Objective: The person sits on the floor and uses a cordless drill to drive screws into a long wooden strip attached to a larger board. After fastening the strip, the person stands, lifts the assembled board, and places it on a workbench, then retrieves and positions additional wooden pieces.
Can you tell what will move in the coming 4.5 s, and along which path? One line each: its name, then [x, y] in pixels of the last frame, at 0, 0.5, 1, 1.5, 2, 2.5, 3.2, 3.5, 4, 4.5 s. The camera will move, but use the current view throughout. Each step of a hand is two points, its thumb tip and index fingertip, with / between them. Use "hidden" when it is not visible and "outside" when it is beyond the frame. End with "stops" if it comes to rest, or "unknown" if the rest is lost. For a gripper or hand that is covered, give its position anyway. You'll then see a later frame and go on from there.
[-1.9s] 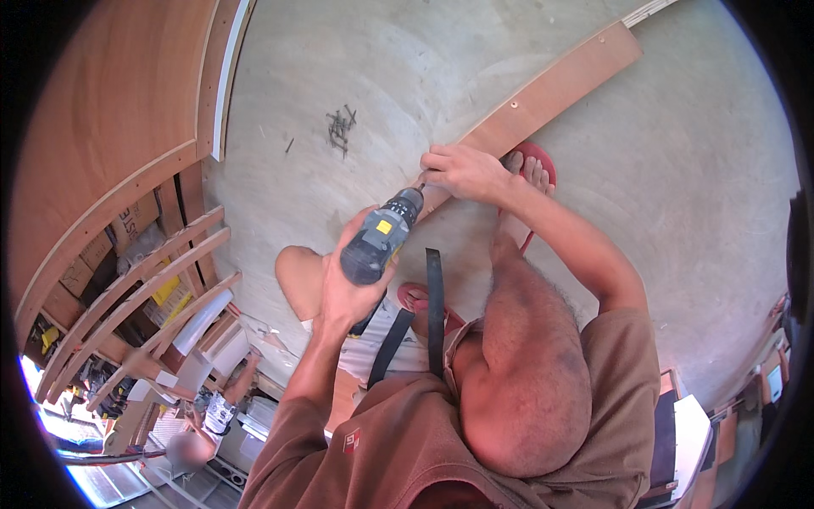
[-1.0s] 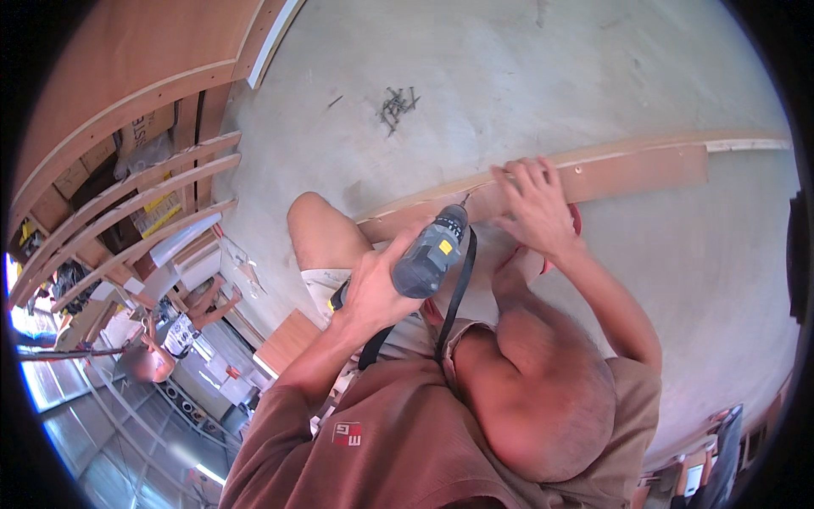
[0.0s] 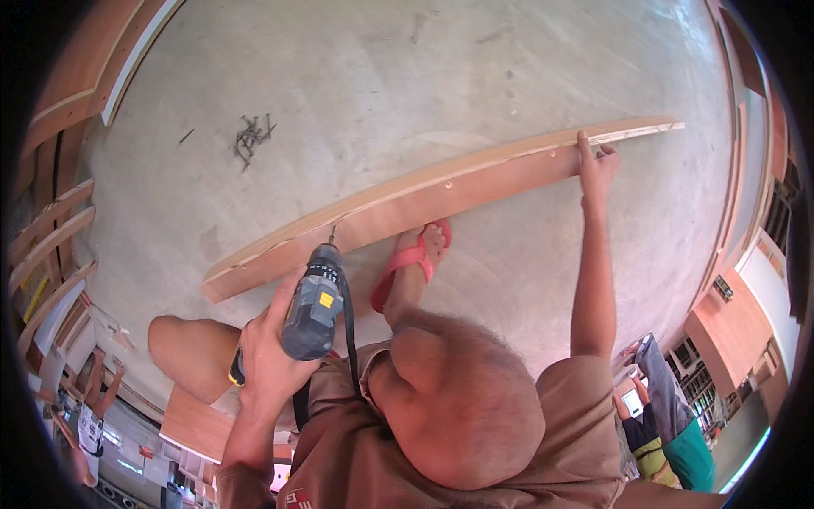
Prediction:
grey and yellow cordless drill: [313, 308] [319, 312] [324, 316] [327, 317] [326, 313] [330, 314] [331, 312] [329, 309] [327, 307] [329, 302]
long wooden strip assembly: [432, 192] [421, 208] [416, 219] [413, 226] stops
left hand: [321, 328]/[301, 268] [332, 332]/[303, 271] [339, 340]/[302, 273] [347, 340]/[304, 272] [348, 339]/[306, 271] [350, 339]/[308, 271] [345, 334]/[307, 268] [348, 328]/[309, 267] stops
right hand: [582, 135]/[600, 144] [562, 133]/[562, 140] [569, 138]/[567, 140] [574, 139]/[569, 143] [574, 143]/[572, 147] [573, 142]/[571, 145] [572, 144]/[569, 150] [573, 145]/[571, 152] [571, 138]/[574, 154] [574, 146]/[574, 159]

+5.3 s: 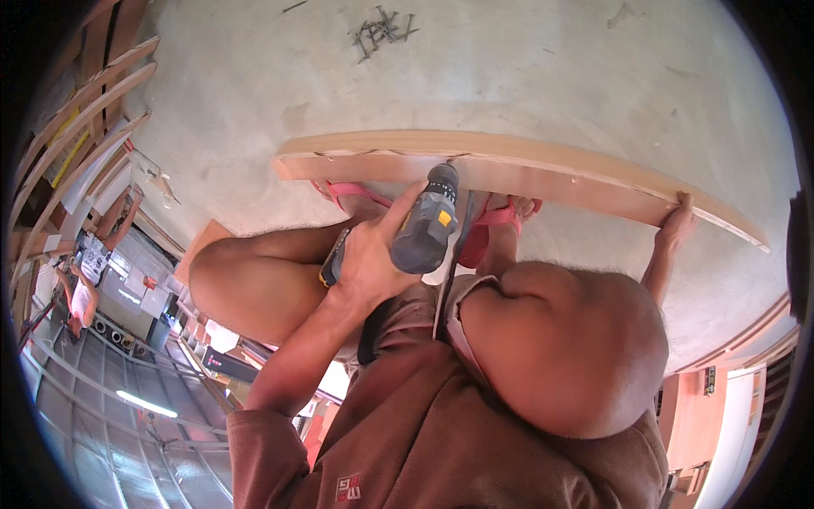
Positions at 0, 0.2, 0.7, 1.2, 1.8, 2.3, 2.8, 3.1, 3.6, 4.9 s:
grey and yellow cordless drill: [426, 224] [421, 215] [390, 247] [365, 223] [365, 216] [363, 215] [360, 220] [359, 236] [357, 253] [355, 247]
long wooden strip assembly: [511, 167] [522, 164] [507, 156] [445, 145] [421, 147] stops
dark screw: hidden hidden hidden hidden hidden [432, 34] [404, 148] [411, 148] [403, 162] [398, 161]
dark screw: hidden hidden hidden hidden hidden [417, 47] [386, 86] stops
left hand: [423, 248]/[419, 181] [419, 239]/[418, 170] [390, 270]/[387, 200] [371, 240]/[353, 191] [378, 230]/[356, 187] [366, 231]/[353, 179] [367, 236]/[348, 186] [370, 253]/[345, 203] [367, 269]/[342, 216] [366, 261]/[341, 210]
right hand: [687, 194]/[680, 197] [677, 194]/[671, 198] [662, 178]/[658, 177] [570, 138]/[571, 140] [466, 68]/[471, 54] [438, 54]/[433, 43] [428, 157]/[407, 151] [431, 159]/[406, 153] [426, 169]/[403, 158] [421, 173]/[400, 159]

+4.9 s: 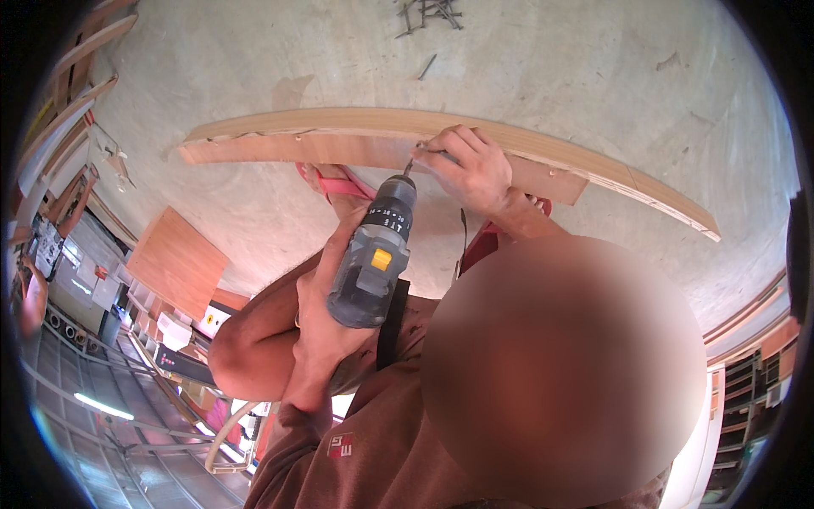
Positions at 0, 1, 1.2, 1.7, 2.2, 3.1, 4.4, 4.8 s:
grey and yellow cordless drill: [374, 257] [377, 251] [378, 248] [375, 248] [375, 247] [375, 249] [389, 240] [390, 235]
left hand: [385, 273]/[358, 210] [390, 273]/[366, 202] [388, 267]/[368, 199] [386, 269]/[365, 200] [388, 267]/[366, 197] [391, 267]/[367, 196] [391, 265]/[375, 190] [401, 260]/[377, 183]
right hand: [437, 172]/[418, 154] [611, 184]/[615, 185] [594, 162]/[577, 166] [577, 155]/[568, 159] stops

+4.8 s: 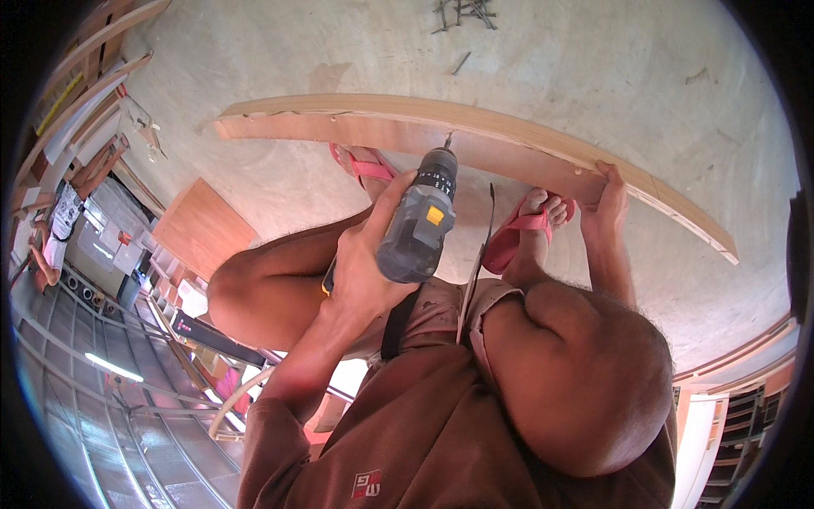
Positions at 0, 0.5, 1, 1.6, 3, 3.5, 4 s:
grey and yellow cordless drill: [418, 220] [417, 207] [418, 194] [427, 204] [415, 198] stops
dark screw: [460, 62] [460, 62] [460, 62] [460, 62] [522, 84] hidden hidden
left hand: [427, 245]/[409, 171] [428, 228]/[410, 161] [429, 219]/[406, 151] [435, 227]/[418, 161] [428, 218]/[408, 162] stops
right hand: [603, 160]/[601, 159] [603, 161]/[594, 162] [602, 159]/[592, 159] [605, 160]/[597, 162] [524, 83]/[523, 69] [473, 159]/[466, 111] [472, 156]/[463, 123]

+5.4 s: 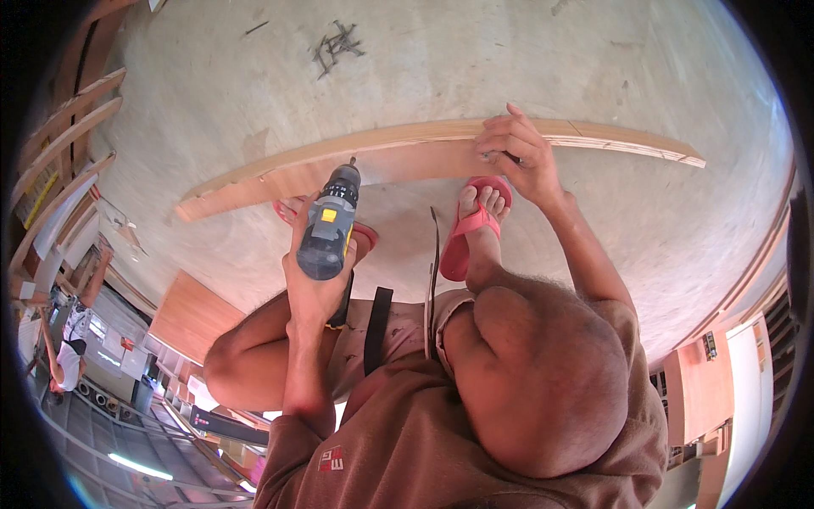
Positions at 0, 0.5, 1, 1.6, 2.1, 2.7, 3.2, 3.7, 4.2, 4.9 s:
grey and yellow cordless drill: [328, 225] [419, 252] [436, 244] [458, 247] [458, 243] [468, 246] [465, 243] [465, 244] [469, 245] [480, 238]
dark screw: [509, 157] [481, 156] [478, 158] [483, 159] [482, 156] [517, 150] [517, 149] [516, 149] [516, 147] [521, 144]
left hand: [350, 241]/[318, 195] [423, 276]/[406, 206] [442, 265]/[433, 200] [448, 277]/[457, 189] [450, 271]/[455, 195] [458, 275]/[465, 189] [455, 274]/[462, 186] [455, 272]/[464, 185] [462, 282]/[469, 184] [472, 278]/[477, 175]
right hand: [492, 154]/[483, 147] [478, 157]/[475, 146] [477, 158]/[475, 150] [475, 159]/[473, 150] [476, 165]/[472, 144] [495, 177]/[501, 135] [497, 178]/[501, 134] [496, 176]/[500, 134] [494, 173]/[498, 133] [499, 168]/[497, 135]

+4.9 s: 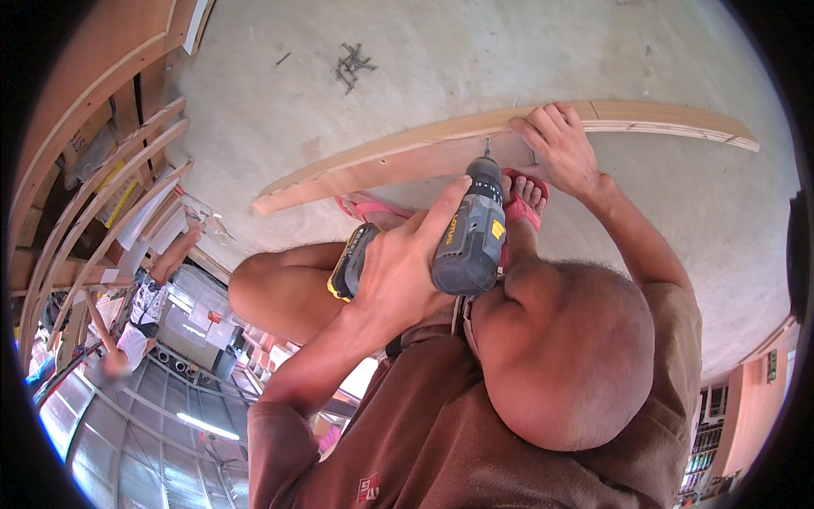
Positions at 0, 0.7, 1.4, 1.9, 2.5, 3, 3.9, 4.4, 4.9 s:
grey and yellow cordless drill: [469, 233] [467, 226] [465, 220] [464, 225] [466, 224] [467, 213] [470, 198] [323, 156] [234, 101]
long wooden strip assembly: [468, 141] [470, 140] [471, 140] [471, 141] [473, 143] [473, 142] [469, 140] [452, 129] [429, 151]
left hand: [468, 270]/[460, 176] [455, 262]/[455, 175] [456, 252]/[458, 171] [461, 259]/[457, 170] [472, 258]/[458, 169] [472, 250]/[456, 166] [485, 223]/[460, 158] [347, 182]/[296, 123] [259, 94]/[219, 97]
right hand: [525, 157]/[515, 125] [520, 166]/[513, 125] [524, 162]/[525, 116] [523, 158]/[524, 127] [526, 156]/[525, 135] [528, 155]/[523, 137] [528, 155]/[528, 125] [526, 135]/[527, 93] [569, 131]/[548, 113]

